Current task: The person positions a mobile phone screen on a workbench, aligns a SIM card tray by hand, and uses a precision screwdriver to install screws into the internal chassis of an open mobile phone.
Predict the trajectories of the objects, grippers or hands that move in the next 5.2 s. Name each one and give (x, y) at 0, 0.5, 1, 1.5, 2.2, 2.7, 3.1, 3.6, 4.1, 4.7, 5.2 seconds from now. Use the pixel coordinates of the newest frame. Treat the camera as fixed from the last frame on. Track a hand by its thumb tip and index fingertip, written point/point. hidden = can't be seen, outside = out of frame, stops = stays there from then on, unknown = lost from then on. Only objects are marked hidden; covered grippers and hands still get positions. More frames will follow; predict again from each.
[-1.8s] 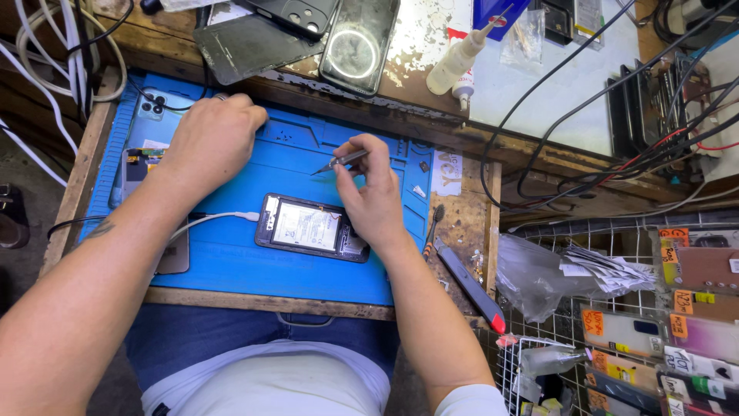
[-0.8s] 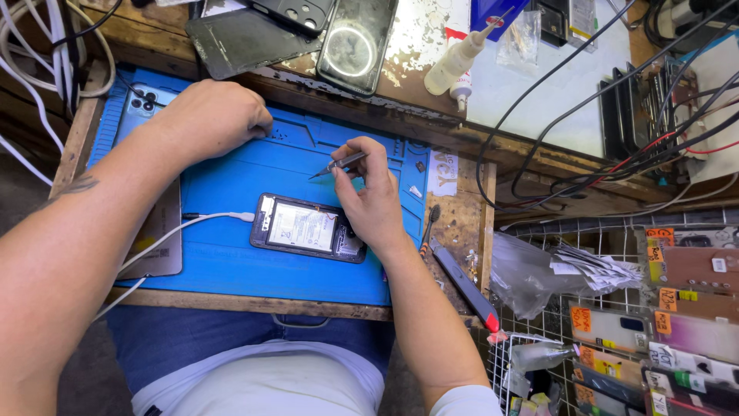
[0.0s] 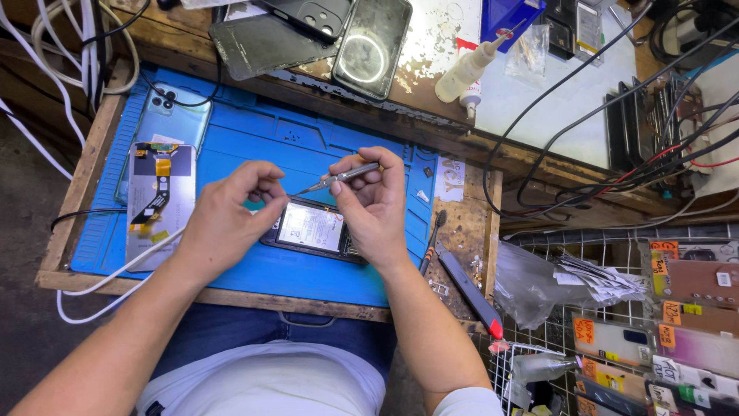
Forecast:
silver precision screwdriver: (338, 178) (334, 183) (287, 209) (284, 208) hidden hidden hidden hidden (380, 161) (384, 157) (374, 159)
left hand: (285, 201)/(280, 177) (283, 213)/(278, 185) (263, 228)/(267, 202) (260, 236)/(266, 207) (266, 268)/(265, 244) (270, 273)/(267, 251) (271, 272)/(267, 250) (271, 273)/(266, 251) (248, 201)/(247, 185) (285, 140)/(288, 140) (293, 144)/(290, 135)
right hand: (335, 188)/(360, 152) (325, 195)/(348, 159) (289, 214)/(295, 184) (284, 218)/(285, 194) (258, 224)/(263, 212) (268, 226)/(271, 216) (264, 223)/(264, 210) (269, 226)/(267, 210) (376, 162)/(394, 143) (377, 163)/(400, 135) (371, 164)/(394, 135)

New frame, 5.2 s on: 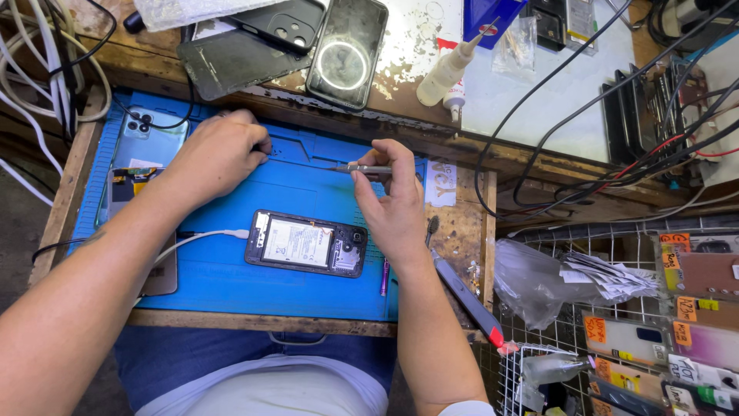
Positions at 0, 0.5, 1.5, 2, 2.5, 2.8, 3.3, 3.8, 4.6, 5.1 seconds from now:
silver precision screwdriver: (358, 169) (356, 170) (356, 171) (355, 169) (340, 185) (335, 191) (331, 195) (291, 212) (272, 223) (258, 226)
left hand: (276, 158)/(272, 149) (272, 144)/(269, 139) (271, 141)/(258, 139) (285, 144)/(277, 141) (281, 192)/(265, 180) (273, 199)/(261, 189) (273, 201)/(262, 195) (266, 233)/(261, 225) (250, 251)/(265, 222) (245, 260)/(257, 230)
right hand: (355, 174)/(376, 143) (354, 175)/(374, 142) (354, 176)/(367, 146) (352, 175)/(372, 142) (331, 194)/(371, 150) (329, 200)/(365, 158) (326, 205)/(358, 164) (290, 223)/(303, 185) (273, 231)/(268, 211) (258, 231)/(271, 220)

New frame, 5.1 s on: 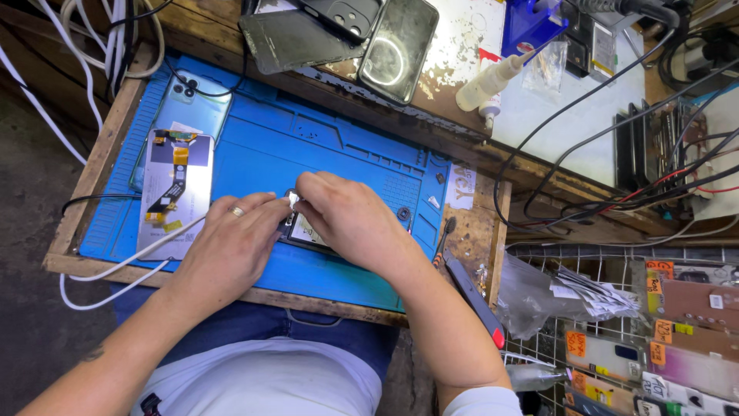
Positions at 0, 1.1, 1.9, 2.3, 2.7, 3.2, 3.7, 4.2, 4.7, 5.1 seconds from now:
silver precision screwdriver: (296, 205) hidden hidden hidden hidden hidden hidden (406, 171) (408, 169) (402, 170)
left hand: (271, 237)/(288, 209) (268, 239)/(280, 208) (272, 238)/(280, 193) (273, 238)/(276, 187) (272, 239)/(275, 185) (273, 241)/(276, 186) (274, 239)/(277, 183) (275, 226)/(293, 188) (304, 135)/(305, 136) (317, 143)/(310, 138)
right hand: (294, 209)/(309, 200) (289, 213)/(303, 204) (307, 210)/(320, 204) (303, 211)/(299, 199) (308, 215)/(297, 200) (318, 210)/(314, 205) (308, 208)/(296, 192) (399, 175)/(417, 161) (402, 171)/(429, 152) (396, 174)/(422, 153)

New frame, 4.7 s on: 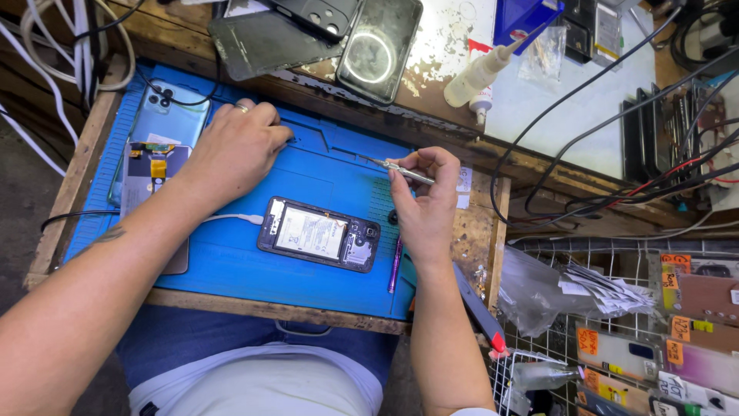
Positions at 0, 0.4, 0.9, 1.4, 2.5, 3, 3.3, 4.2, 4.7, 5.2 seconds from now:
silver precision screwdriver: (398, 170) (391, 172) (391, 175) (387, 175) (384, 176) (382, 177) (380, 178) (369, 184) (365, 192) (363, 195)
left hand: (287, 140)/(290, 140) (301, 147)/(295, 142) (303, 140)/(294, 136) (306, 119)/(300, 116) (304, 113)/(300, 113) (284, 143)/(294, 140) (295, 150)/(292, 146) (303, 166)/(308, 172) (297, 179)/(304, 183) (287, 185)/(295, 190)
right hand: (392, 172)/(419, 152) (385, 176)/(411, 153) (384, 179)/(408, 157) (381, 179)/(404, 155) (379, 179)/(402, 156) (378, 181)/(400, 158) (377, 182)/(399, 159) (368, 192)/(405, 160) (362, 198)/(407, 164) (356, 203)/(402, 170)

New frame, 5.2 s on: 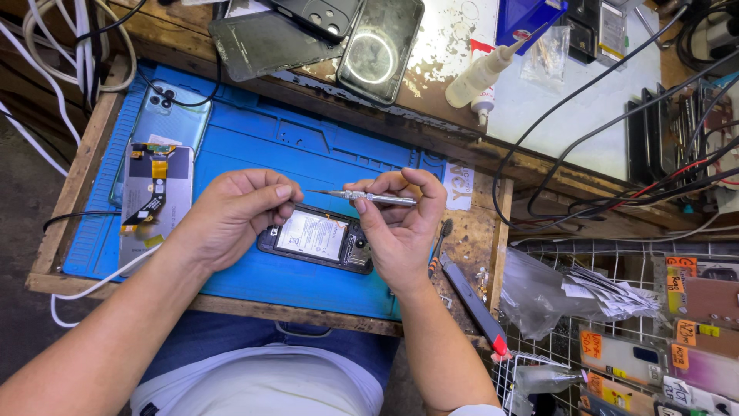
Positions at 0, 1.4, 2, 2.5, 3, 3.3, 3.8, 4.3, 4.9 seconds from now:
silver precision screwdriver: (364, 196) (346, 209) (339, 215) (303, 227) (295, 229) (289, 231) hidden hidden hidden
left hand: (288, 186)/(296, 191) (288, 198)/(299, 208) (288, 206)/(292, 221) (272, 244)/(281, 232) (259, 255)/(282, 233) (261, 255)/(276, 230) (281, 289)/(272, 247) (280, 285)/(272, 248) (278, 283)/(274, 245)
right hand: (357, 205)/(403, 171) (340, 216)/(373, 183) (334, 226)/(363, 187) (299, 236)/(313, 206) (290, 236)/(297, 215) (283, 239)/(286, 220) (269, 242)/(271, 224) (285, 250)/(278, 246) (269, 232)/(286, 220)

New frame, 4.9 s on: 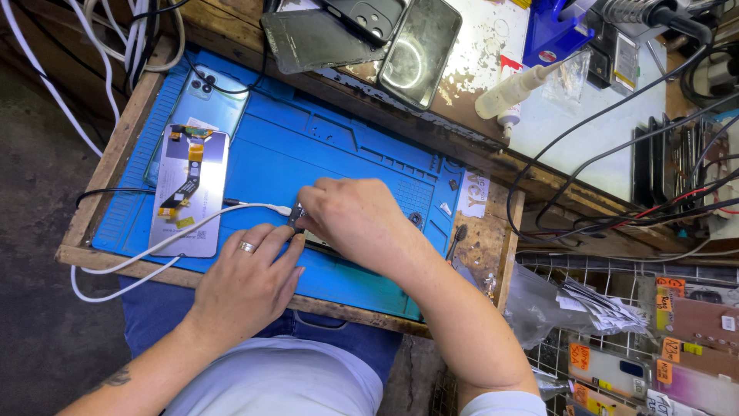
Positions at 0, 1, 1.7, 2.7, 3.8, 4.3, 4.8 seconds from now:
silver precision screwdriver: hidden hidden hidden hidden (378, 190) (410, 172) (405, 174)
left hand: (299, 274)/(298, 237) (296, 268)/(298, 238) (297, 268)/(297, 239) (295, 269)/(299, 239) (310, 281)/(299, 239) (294, 166)/(292, 159) (315, 129)/(309, 133)
right hand: (299, 224)/(316, 213) (299, 233)/(303, 214) (302, 232)/(309, 218) (303, 229)/(311, 218) (381, 194)/(388, 188) (413, 179)/(421, 176) (408, 183)/(416, 178)

